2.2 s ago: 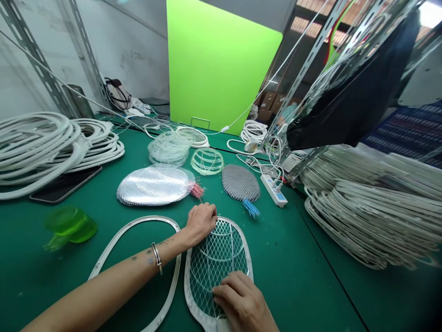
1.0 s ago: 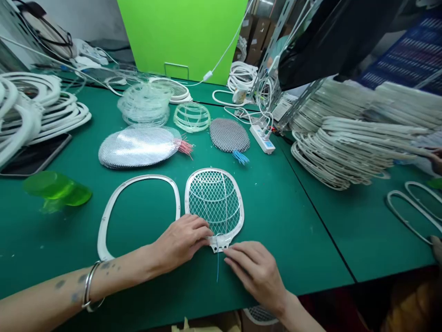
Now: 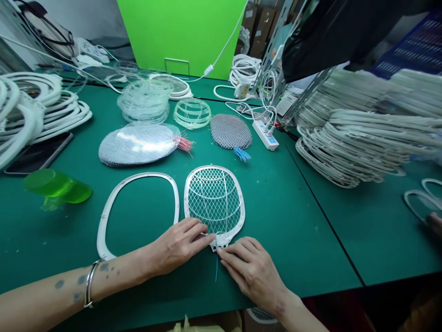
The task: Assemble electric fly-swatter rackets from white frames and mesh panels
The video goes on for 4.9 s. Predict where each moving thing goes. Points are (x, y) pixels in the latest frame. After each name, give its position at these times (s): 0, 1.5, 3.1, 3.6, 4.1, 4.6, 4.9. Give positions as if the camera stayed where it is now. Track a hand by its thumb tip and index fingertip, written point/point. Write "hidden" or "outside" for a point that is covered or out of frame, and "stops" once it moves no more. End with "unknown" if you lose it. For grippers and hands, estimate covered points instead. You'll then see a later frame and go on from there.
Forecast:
white racket frame with mesh and ribs: (215, 203) (215, 203) hidden (263, 244) stops
white racket frame: (139, 218) (139, 218) (145, 212) (179, 196) (181, 198) (180, 219) (179, 220)
diamond mesh panel with blue wire: hidden hidden hidden (229, 125) (238, 109) (196, 197) (197, 211)
left hand: (202, 240)/(215, 236) (207, 231)/(212, 228) (184, 222)/(188, 190) (215, 172)/(215, 181) (223, 120)/(231, 123) (180, 266)/(168, 216) (162, 252)/(151, 213)
right hand: (226, 260)/(216, 252) (219, 234)/(229, 233) unknown

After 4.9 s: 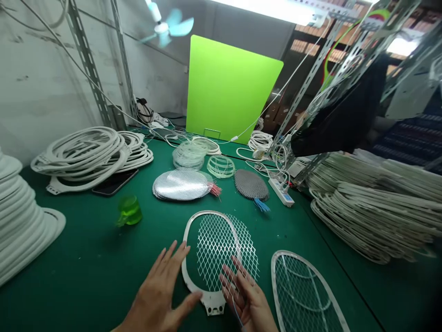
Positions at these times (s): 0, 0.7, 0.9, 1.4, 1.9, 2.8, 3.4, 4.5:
diamond mesh panel with blue wire: (227, 252) (216, 251) (216, 251) (216, 251) (215, 247) (213, 246) (214, 246) (213, 249)
left hand: (197, 286)/(192, 244) (186, 237)/(188, 230) (187, 236)/(190, 229) (215, 249)/(216, 228) (219, 251)/(215, 227) (222, 319)/(232, 309) outside (206, 261)/(208, 231)
right hand: (235, 264)/(234, 258) (223, 257)/(222, 258) (223, 258)/(221, 260) (220, 259)/(220, 261) (228, 282)/(222, 291) (209, 292)/(204, 248) (213, 300)/(205, 246) (214, 302)/(207, 243)

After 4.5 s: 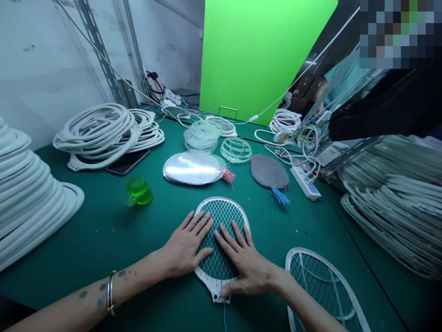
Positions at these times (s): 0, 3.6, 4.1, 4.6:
left hand: (213, 250)/(217, 220) (218, 194)/(218, 198) stops

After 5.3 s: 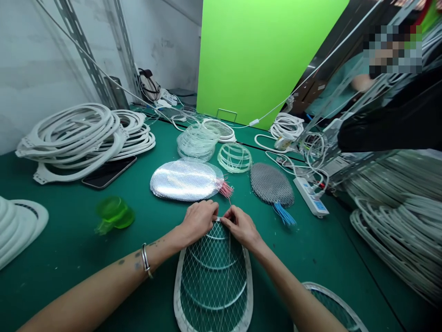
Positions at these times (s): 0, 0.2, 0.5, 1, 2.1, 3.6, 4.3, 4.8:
translucent ribbed plastic spacer: (214, 271) (214, 271) (214, 271) (217, 314) (217, 314) (217, 314) (217, 314) hidden
shiny fine mesh panel with red wire: hidden hidden hidden hidden hidden (186, 180) (215, 176) (234, 310)
left hand: (214, 215)/(214, 217) (214, 215)/(211, 215) (213, 215)/(213, 218) (208, 320)/(208, 311) outside (200, 182)/(196, 171) (199, 199)/(217, 190) (192, 316)/(224, 321)
right hand: (222, 218)/(226, 219) (222, 218)/(227, 220) (224, 218)/(226, 221) outside outside (221, 187)/(225, 189) (249, 192)/(235, 195) outside/(237, 312)

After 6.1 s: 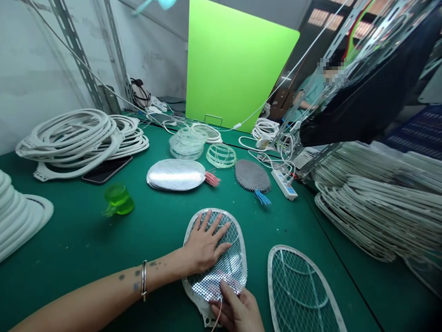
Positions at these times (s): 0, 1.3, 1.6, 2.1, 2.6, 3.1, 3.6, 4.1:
shiny fine mesh panel with red wire: (217, 258) (209, 240) stops
left hand: (230, 244)/(233, 221) (220, 235)/(224, 214) (223, 234)/(226, 213) (222, 231)/(225, 211) (219, 244)/(222, 218) (219, 243)/(217, 215) (205, 237)/(213, 218) (190, 305)/(189, 309)
right hand: (219, 273)/(219, 279) (203, 275)/(211, 225) (222, 257)/(229, 225) (209, 269)/(222, 230) (212, 262)/(221, 227) (208, 233)/(215, 207) (199, 276)/(201, 228) (198, 284)/(196, 233)

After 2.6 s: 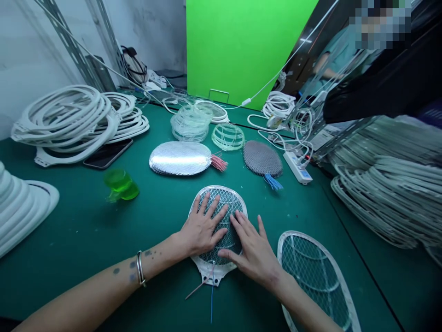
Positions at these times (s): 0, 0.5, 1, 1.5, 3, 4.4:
left hand: (226, 230)/(230, 204) (226, 229)/(225, 201) (212, 222)/(220, 204) (199, 288)/(199, 290) (207, 310)/(211, 306) (222, 226)/(224, 200)
right hand: (220, 247)/(228, 213) (215, 219)/(222, 192) (207, 260)/(208, 214) (207, 268)/(203, 218) (207, 279)/(203, 218) (219, 235)/(224, 194)

